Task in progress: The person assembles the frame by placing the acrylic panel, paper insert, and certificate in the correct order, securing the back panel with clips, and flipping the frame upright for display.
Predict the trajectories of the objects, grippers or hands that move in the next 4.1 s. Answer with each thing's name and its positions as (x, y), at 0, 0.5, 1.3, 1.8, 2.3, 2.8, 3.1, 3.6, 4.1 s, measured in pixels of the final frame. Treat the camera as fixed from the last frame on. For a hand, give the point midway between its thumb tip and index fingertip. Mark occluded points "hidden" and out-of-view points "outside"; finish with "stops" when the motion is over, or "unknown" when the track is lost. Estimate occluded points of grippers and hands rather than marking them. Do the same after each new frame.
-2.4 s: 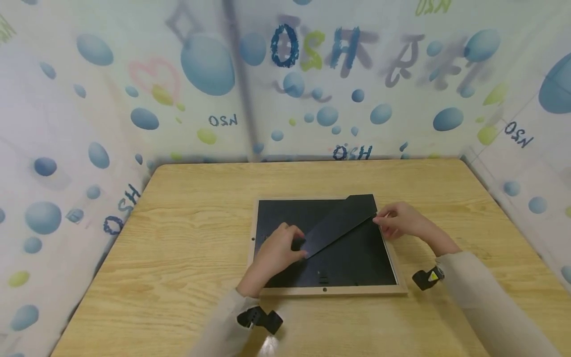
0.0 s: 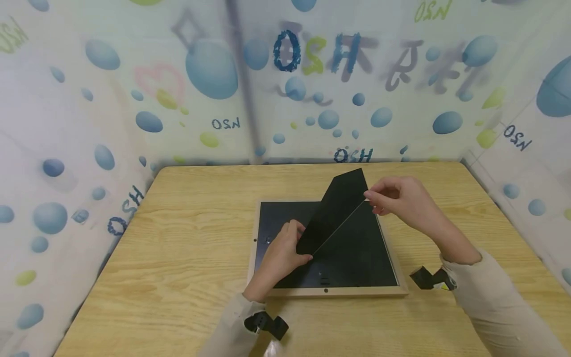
left hand: (303, 244) (304, 244) (295, 247) (269, 259) (251, 283) (248, 287) (250, 288) (250, 290) (253, 295)
right hand: (362, 198) (368, 198) (380, 212) (391, 245) (401, 273) (395, 286) (393, 287) (395, 288) (404, 290)

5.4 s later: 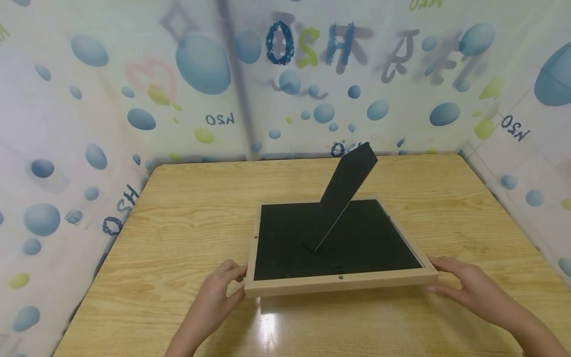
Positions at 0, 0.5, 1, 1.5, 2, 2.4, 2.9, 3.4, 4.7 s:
wooden picture frame with black back and fold-out stand: (332, 242) (332, 238) (332, 234) (333, 230) (333, 231) (333, 229) (334, 226) (336, 218) (325, 202)
left hand: (243, 279) (241, 273) (241, 264) (240, 259) (240, 257) (238, 253) (237, 246) (236, 232) (234, 202)
right hand: (421, 274) (427, 266) (427, 259) (429, 254) (431, 251) (431, 245) (432, 234) (430, 224) (419, 190)

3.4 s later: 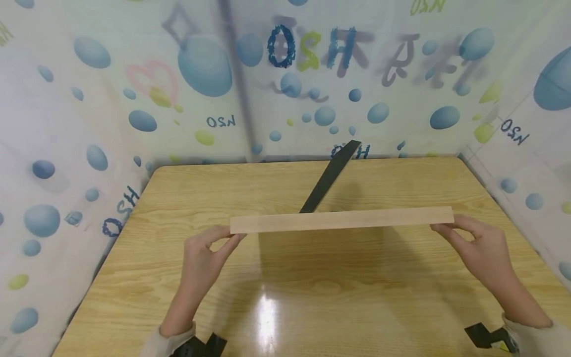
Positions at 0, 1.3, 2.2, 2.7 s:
wooden picture frame with black back and fold-out stand: (337, 220) (326, 204) (323, 197) (323, 194)
left hand: (237, 234) (235, 204) (237, 194) (237, 188)
right hand: (431, 226) (420, 193) (412, 182) (410, 176)

